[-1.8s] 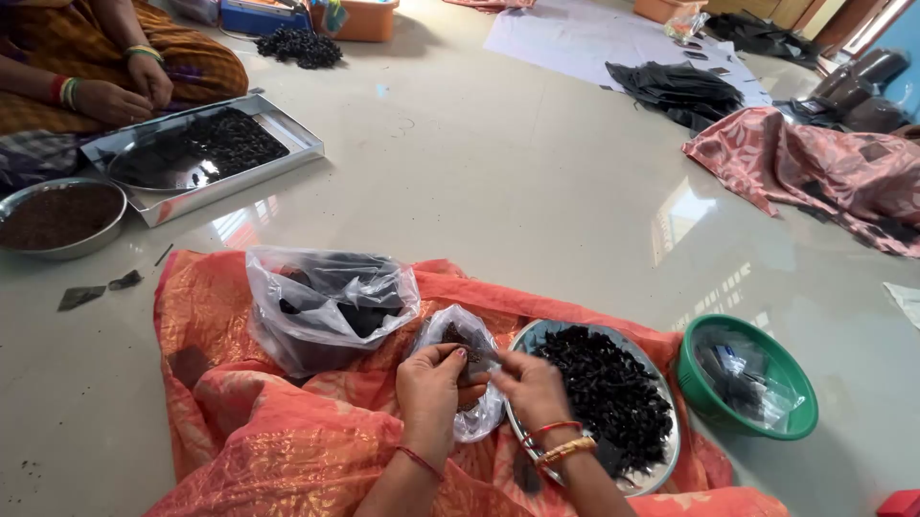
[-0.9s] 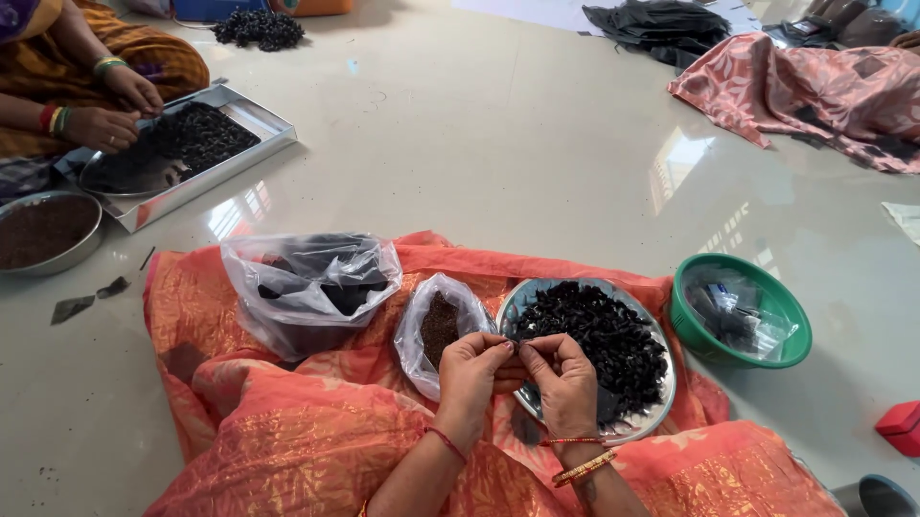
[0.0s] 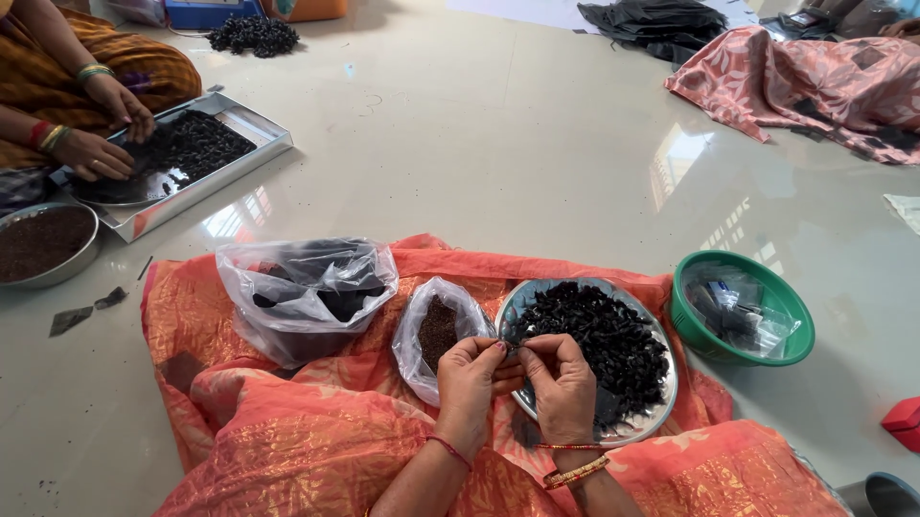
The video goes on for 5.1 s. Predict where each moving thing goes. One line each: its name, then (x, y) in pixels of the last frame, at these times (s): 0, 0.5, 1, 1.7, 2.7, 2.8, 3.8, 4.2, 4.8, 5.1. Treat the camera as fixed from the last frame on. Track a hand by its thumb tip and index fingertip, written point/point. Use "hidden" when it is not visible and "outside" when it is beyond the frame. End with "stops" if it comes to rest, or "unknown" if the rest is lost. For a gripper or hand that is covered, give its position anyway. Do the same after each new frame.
small black fabric square: (512, 349) (510, 350) (517, 349) (514, 349) (527, 379) (531, 392) (533, 370) (527, 367) (535, 377) (533, 374)
left hand: (497, 342)/(505, 347) (500, 343)/(507, 346) (503, 346)/(511, 352) (503, 345)/(509, 347) (523, 384)/(523, 392) (525, 397)/(522, 407) (531, 372)/(536, 388) (519, 369)/(522, 385) (534, 374)/(526, 397) (526, 364)/(516, 390)
right hand: (525, 351)/(529, 350) (519, 353)/(523, 349) (530, 349)/(535, 351) (521, 356)/(523, 347) (530, 393)/(527, 369) (534, 410)/(524, 383) (543, 400)/(540, 361) (547, 394)/(543, 351) (543, 377)/(546, 390) (559, 372)/(538, 396)

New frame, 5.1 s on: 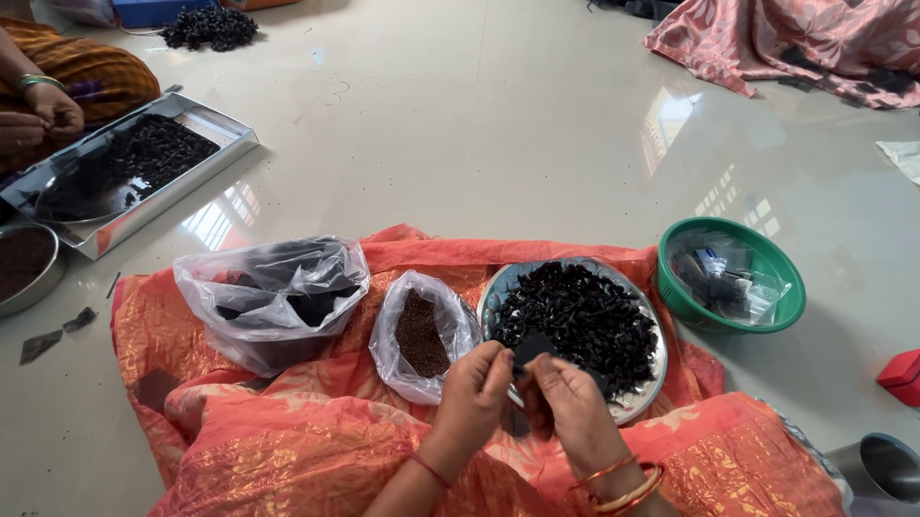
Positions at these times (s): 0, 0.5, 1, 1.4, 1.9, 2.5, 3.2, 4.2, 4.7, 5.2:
small black fabric square: (517, 365) (516, 371) (528, 372) (518, 374) (572, 318) hidden hidden hidden hidden hidden
small black fabric square: (533, 349) (533, 349) (533, 349) (533, 349) (533, 349) (537, 338) (395, 335) (452, 386) (471, 373) (475, 372)
left hand: (510, 355)/(501, 382) (511, 364)/(518, 382) (529, 371)/(524, 374) (512, 366)/(516, 388) (478, 342)/(479, 345) (460, 334)/(466, 340) (398, 318)/(401, 313) (479, 343)/(487, 345) (477, 345)/(485, 347) (476, 353)/(486, 357)
right hand: (543, 360)/(524, 386) (525, 378)/(529, 374) (540, 369)/(533, 392) (521, 371)/(532, 388) (573, 314)/(578, 319) (567, 322)/(570, 316) (447, 346)/(449, 341) (488, 364)/(484, 356) (526, 356)/(517, 344) (500, 375)/(500, 370)

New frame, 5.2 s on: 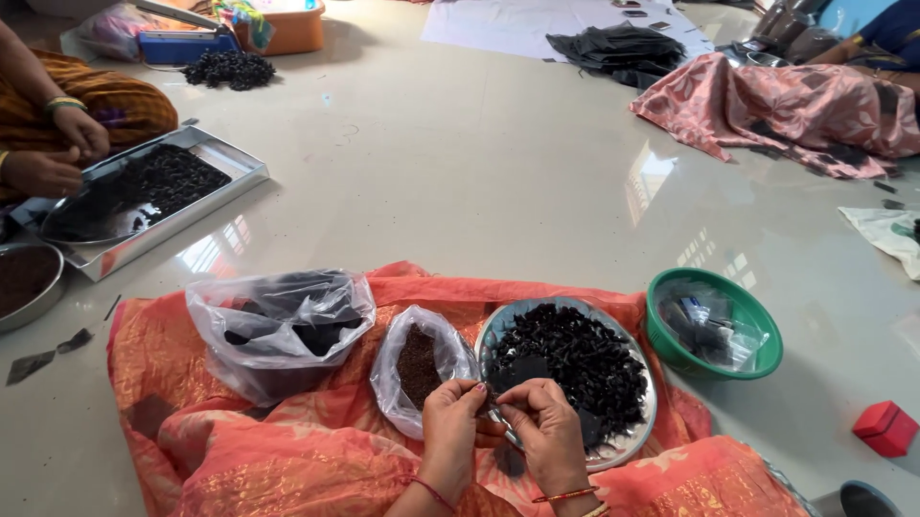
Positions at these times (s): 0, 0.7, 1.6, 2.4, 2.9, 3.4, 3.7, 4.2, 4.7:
small black fabric square: (490, 398) (503, 392) (501, 392) (516, 390) (537, 369) (514, 387) (515, 401) (527, 425) (504, 389)
left hand: (478, 385)/(488, 390) (491, 390)/(499, 392) (491, 386)/(495, 388) (496, 388)/(503, 393) (527, 411)/(523, 384) (498, 393)/(504, 391) (502, 407)/(500, 418) (510, 424)/(511, 441) (496, 388)/(504, 403)
right hand: (503, 407)/(503, 403) (516, 396)/(518, 385) (514, 399)/(510, 388) (521, 386)/(522, 385) (530, 377)/(530, 359) (518, 393)/(512, 385) (513, 415)/(510, 401) (519, 435)/(524, 425) (524, 399)/(521, 385)

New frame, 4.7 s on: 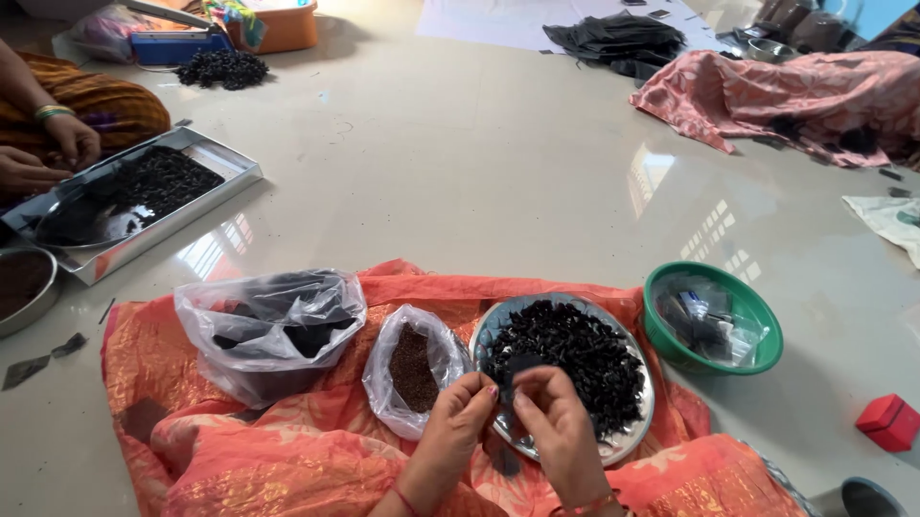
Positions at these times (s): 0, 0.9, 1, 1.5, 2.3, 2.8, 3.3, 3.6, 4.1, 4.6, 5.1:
small black fabric square: (496, 388) (498, 386) (503, 390) (519, 405) (523, 403) hidden hidden hidden hidden hidden hidden
small black fabric square: (526, 365) (526, 365) (526, 365) (526, 365) (526, 365) (526, 365) (538, 355) (509, 357) (389, 356) (419, 363) (463, 396)
left hand: (492, 386)/(501, 401) (495, 390)/(496, 410) (500, 397)/(503, 418) (521, 393)/(512, 405) (505, 406)/(511, 397) (455, 373)/(460, 375) (450, 370)/(455, 375) (467, 362)/(468, 370) (408, 346)/(415, 345) (413, 353)/(424, 353) (470, 373)/(480, 376)
right hand: (520, 397)/(517, 383) (522, 404)/(526, 380) (512, 425)/(512, 387) (526, 410)/(520, 420) (534, 402)/(539, 433) (531, 376)/(549, 370) (565, 346)/(570, 340) (535, 348)/(530, 344) (509, 372)/(513, 353) (453, 373)/(449, 366) (476, 380)/(480, 376)

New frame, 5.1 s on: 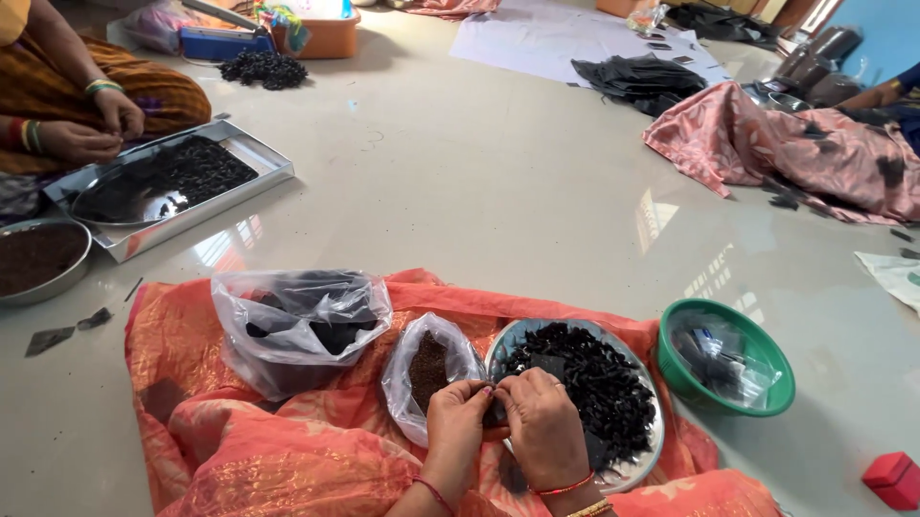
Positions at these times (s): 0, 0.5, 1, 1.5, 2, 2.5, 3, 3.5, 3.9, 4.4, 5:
small black fabric square: (494, 405) (500, 418) (507, 413) (529, 405) (537, 399) (530, 401) (540, 414) (545, 414) stops
left hand: (487, 386)/(496, 389) (490, 392)/(502, 394) (491, 397)/(502, 401) (501, 403)/(508, 406) (506, 395)/(520, 404) (506, 401)/(510, 400) (512, 421)/(512, 427) (512, 415)/(512, 424) (516, 416)/(521, 421) (524, 422)/(526, 432) (523, 419)/(528, 425)
right hand: (499, 392)/(503, 388) (506, 399)/(515, 399) (520, 430)/(518, 413) (534, 402)/(534, 405) (539, 397)/(531, 394) (527, 405)/(527, 396) (527, 418)/(525, 402) (523, 416)/(524, 414) (534, 422)/(522, 401) (530, 426)/(531, 423) (542, 406)/(534, 407)

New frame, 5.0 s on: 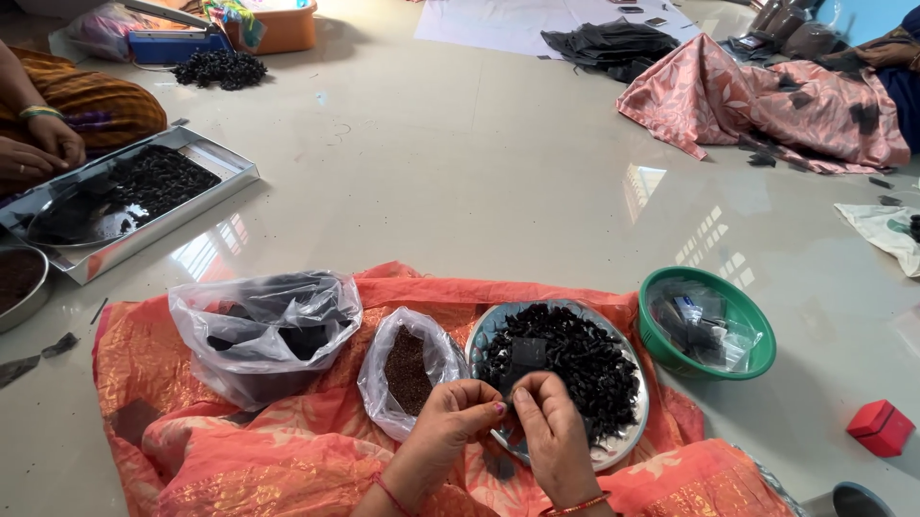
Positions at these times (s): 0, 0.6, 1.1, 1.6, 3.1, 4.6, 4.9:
left hand: (502, 404)/(507, 410) (508, 417)/(505, 417) (503, 406)/(507, 412) (512, 423)/(509, 420) (482, 389)/(491, 428) (499, 410)/(496, 419) (497, 404)/(495, 418)
right hand: (521, 389)/(513, 391) (519, 418)/(523, 417) (509, 417)/(515, 389) (523, 407)/(518, 426) (515, 407)/(521, 415) stops

